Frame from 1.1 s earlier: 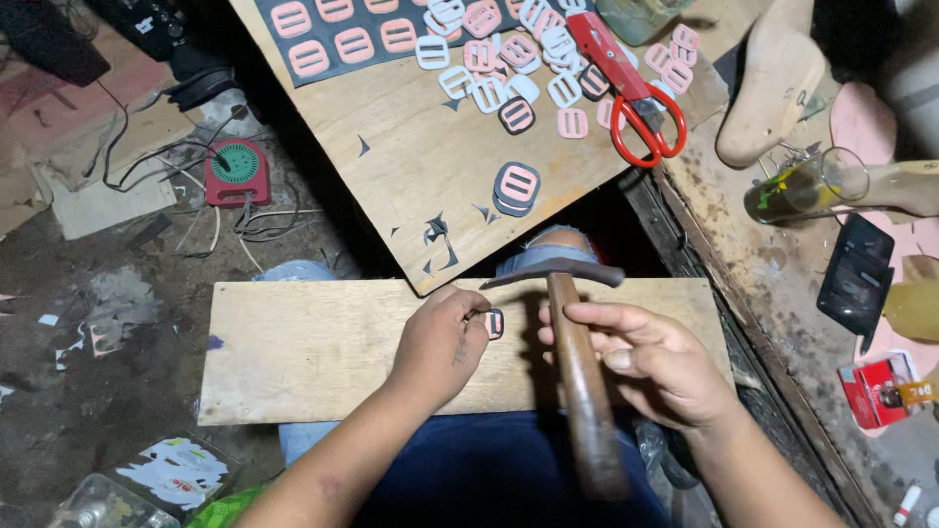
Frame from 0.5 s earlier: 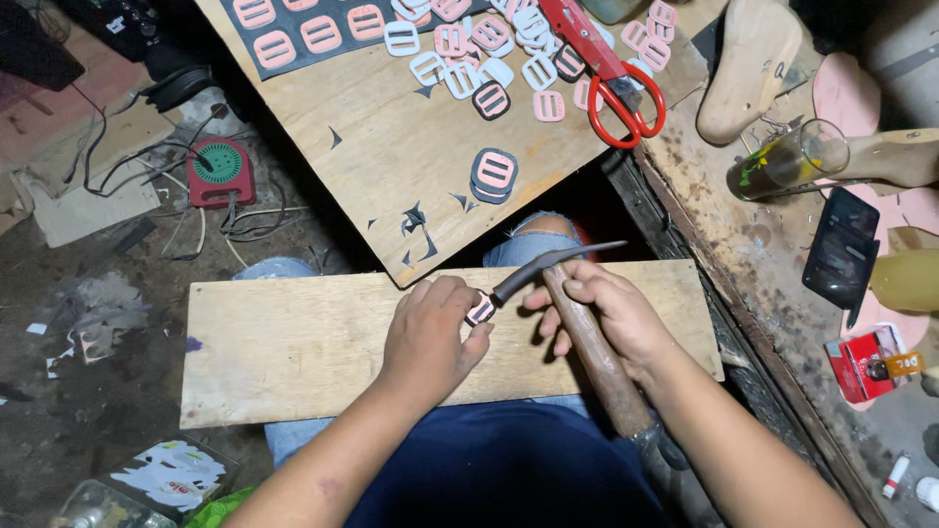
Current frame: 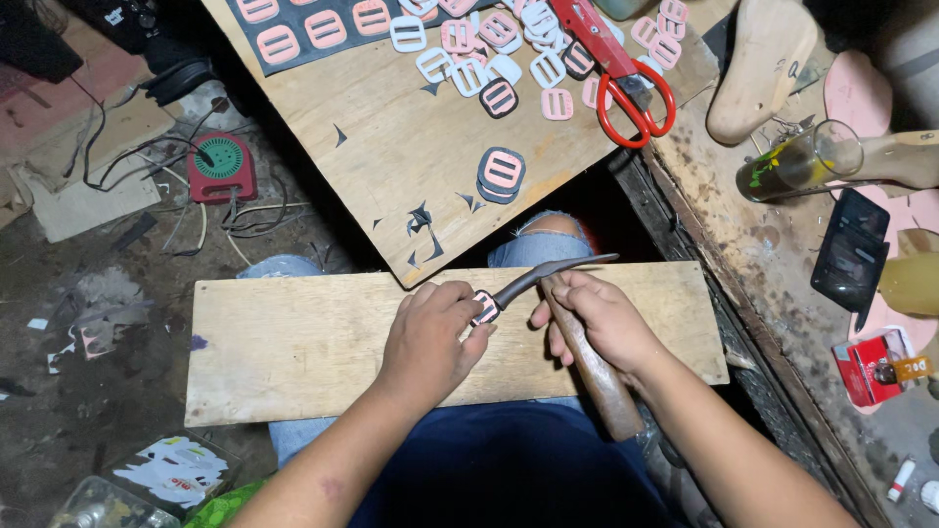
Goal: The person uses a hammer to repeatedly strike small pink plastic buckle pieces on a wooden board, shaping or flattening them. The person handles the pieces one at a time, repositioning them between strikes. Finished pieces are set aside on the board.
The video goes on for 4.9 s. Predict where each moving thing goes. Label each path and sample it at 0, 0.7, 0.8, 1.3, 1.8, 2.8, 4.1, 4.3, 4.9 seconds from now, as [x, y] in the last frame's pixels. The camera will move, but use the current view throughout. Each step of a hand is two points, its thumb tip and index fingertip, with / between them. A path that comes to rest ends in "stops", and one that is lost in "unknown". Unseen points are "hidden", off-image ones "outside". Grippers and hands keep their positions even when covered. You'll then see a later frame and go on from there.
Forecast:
wooden-handled hammer: [575, 334] [558, 339] [569, 332] [563, 331] [577, 324] [547, 325] [571, 318] [544, 322] [540, 330]
left hand: [489, 331]/[482, 311] [487, 331]/[476, 317] [487, 332]/[478, 316] [487, 333]/[482, 319] [483, 336]/[480, 322] [486, 341]/[484, 321] [502, 324]/[469, 303] [508, 324]/[467, 306] [499, 334]/[464, 305]
right hand: [562, 289]/[542, 294] [520, 324]/[508, 313] [546, 305]/[532, 308] [525, 308]/[525, 330] [545, 286]/[524, 301] [513, 309]/[492, 279] [552, 329]/[545, 294] [538, 341]/[530, 302] [533, 348]/[525, 331]

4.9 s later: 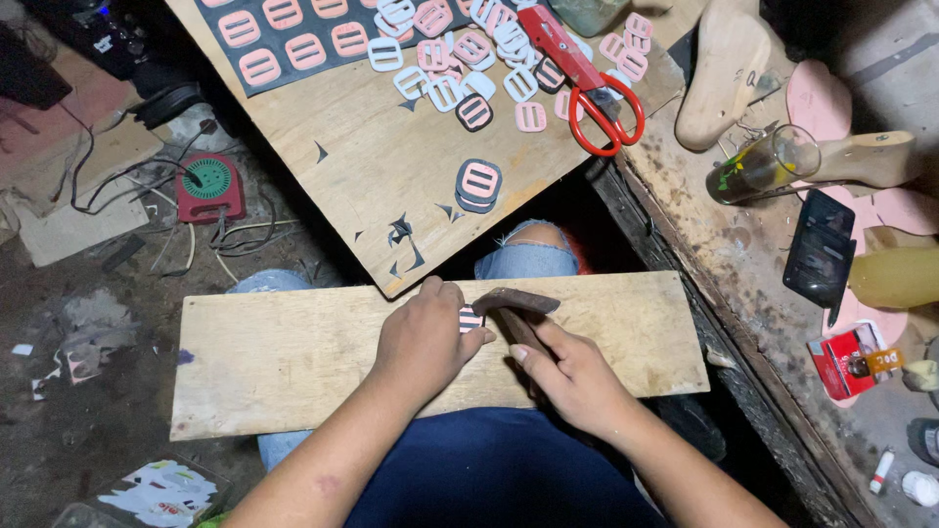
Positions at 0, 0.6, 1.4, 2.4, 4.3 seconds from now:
wooden-handled hammer: [528, 337] [544, 327] [534, 338] [523, 357] [519, 371]
pink buckle with black backing: [468, 318] [465, 323] [469, 318] [450, 291] [495, 127]
left hand: [488, 343]/[452, 316] [477, 340]/[452, 318] [484, 337]/[453, 312] [449, 307]/[446, 299] [435, 209]/[431, 169]
right hand: [522, 355]/[514, 339] [540, 345]/[528, 317] [528, 346]/[520, 327] [526, 382]/[523, 340] unknown

